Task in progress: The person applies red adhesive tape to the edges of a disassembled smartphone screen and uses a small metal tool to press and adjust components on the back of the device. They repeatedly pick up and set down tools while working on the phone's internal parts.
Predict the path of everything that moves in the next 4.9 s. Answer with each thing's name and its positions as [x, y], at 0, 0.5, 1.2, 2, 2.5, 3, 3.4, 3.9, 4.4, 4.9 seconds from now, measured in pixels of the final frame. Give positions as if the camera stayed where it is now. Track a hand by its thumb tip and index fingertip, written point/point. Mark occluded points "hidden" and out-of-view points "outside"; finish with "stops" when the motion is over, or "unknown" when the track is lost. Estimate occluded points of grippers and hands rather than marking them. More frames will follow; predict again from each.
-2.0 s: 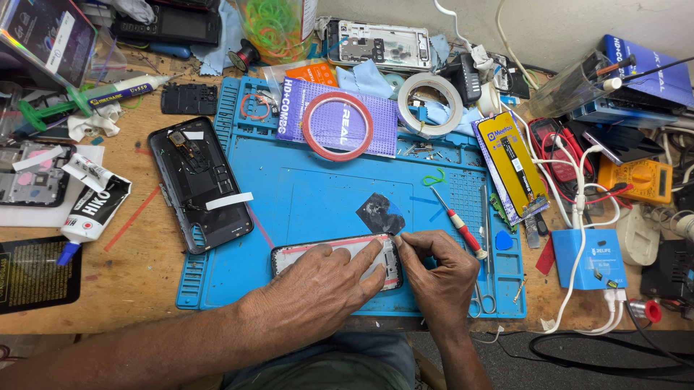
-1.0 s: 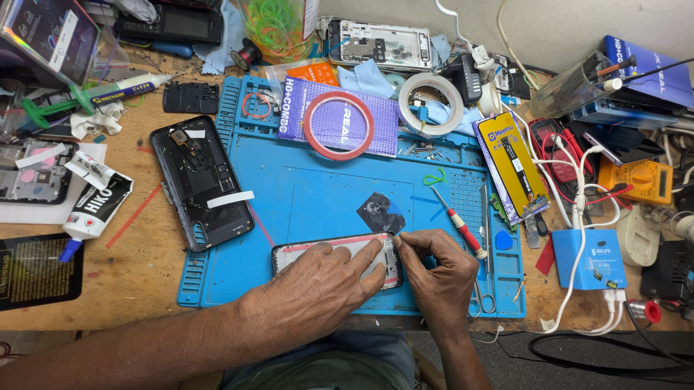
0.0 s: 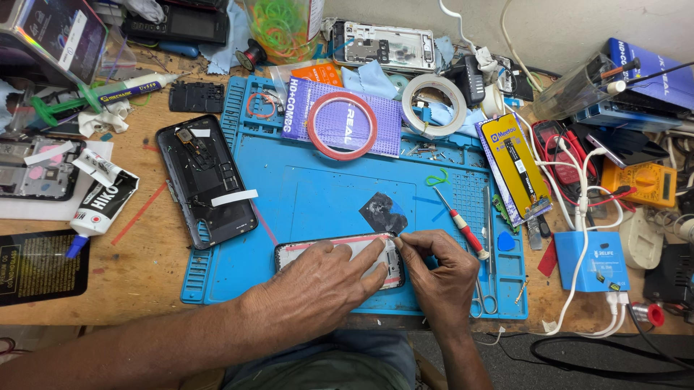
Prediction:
phone frame with silver backplate: [339, 264] [341, 266] [339, 275] [330, 276] [334, 268] [340, 265] stops
small metal blade tool: [394, 237] [393, 237] [419, 249] hidden hidden [443, 280] [422, 278] [430, 283] [413, 265] [409, 266]
red tape liner strip: [335, 241] [335, 241] hidden hidden outside hidden hidden hidden hidden hidden
left hand: [344, 299]/[374, 260] [343, 308]/[367, 267] [380, 245]/[390, 235] [376, 243]/[391, 229] [105, 191]/[108, 167] outside [80, 358]/[52, 281] [341, 317]/[380, 284] [358, 304]/[399, 277] [363, 299]/[396, 272]
right hand: [400, 244]/[403, 239] [397, 245]/[401, 238] [426, 252]/[433, 245] [384, 294]/[375, 268] [375, 293]/[373, 267] [449, 285]/[451, 272] [430, 288]/[429, 273] [439, 291]/[437, 275] [414, 272]/[421, 249] [410, 272]/[416, 250]

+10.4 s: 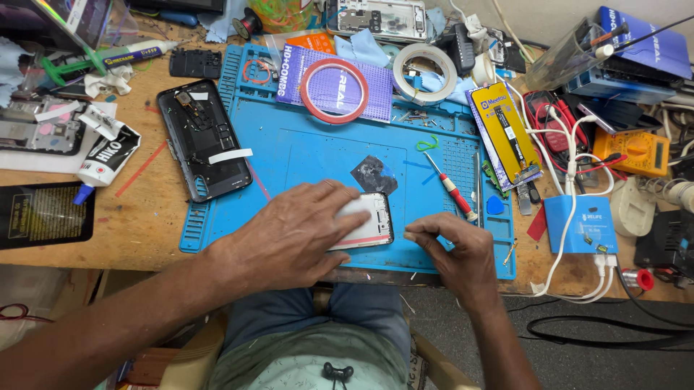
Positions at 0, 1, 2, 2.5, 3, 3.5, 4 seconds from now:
small metal blade tool: [406, 234] [384, 231] stops
left hand: [344, 257]/[366, 217] [341, 259]/[366, 234] [340, 258]/[369, 233] [338, 259]/[365, 235] [339, 258]/[368, 234] stops
right hand: [411, 234]/[411, 225] [403, 240]/[388, 231] [407, 242]/[387, 228] [399, 240]/[389, 231] [403, 243]/[384, 231] [397, 240]/[384, 231] [406, 242]/[386, 228]

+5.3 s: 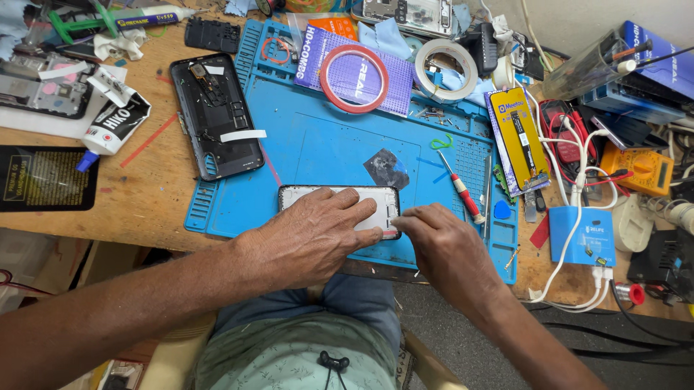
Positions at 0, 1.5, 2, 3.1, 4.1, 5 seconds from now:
small metal blade tool: [390, 224] [396, 222] [424, 194] [460, 246] [429, 243] [410, 231]
left hand: [349, 247]/[383, 227] [352, 253]/[391, 229] [352, 250]/[380, 233] [389, 234]/[386, 225] [157, 314]/[162, 281] [350, 257]/[377, 233]
right hand: [412, 236]/[397, 222] [404, 218]/[399, 218] [429, 194]/[422, 191] [470, 249]/[471, 243] [438, 251]/[442, 238] [413, 236]/[419, 223]

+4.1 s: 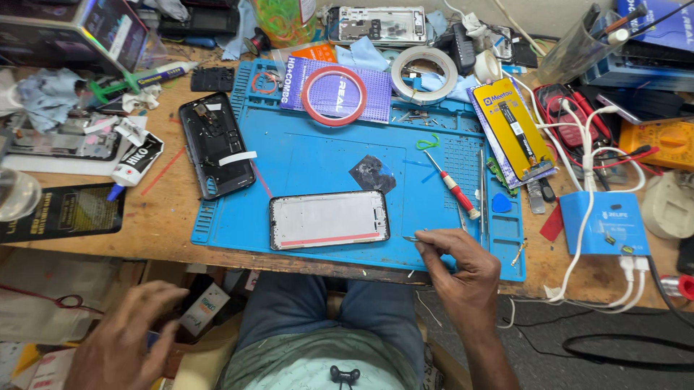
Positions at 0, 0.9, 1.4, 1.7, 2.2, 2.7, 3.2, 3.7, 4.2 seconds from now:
small metal blade tool: [410, 238] [390, 229] [380, 229] [381, 229] [382, 227] [379, 261] [387, 227] stops
left hand: [173, 322]/[176, 293] [329, 257]/[353, 232] [332, 254]/[353, 233] [332, 255]/[350, 236] [329, 255]/[349, 234] [359, 275]/[362, 257] [338, 270]/[342, 237] [353, 264]/[353, 238] [355, 264]/[355, 240]
right hand: [420, 245]/[421, 231] [394, 233]/[396, 219] [388, 233]/[387, 222] [387, 232]/[387, 220] [388, 230]/[389, 220] [389, 266]/[391, 257] [393, 230]/[395, 220] [387, 229]/[390, 218] [387, 228]/[391, 219]

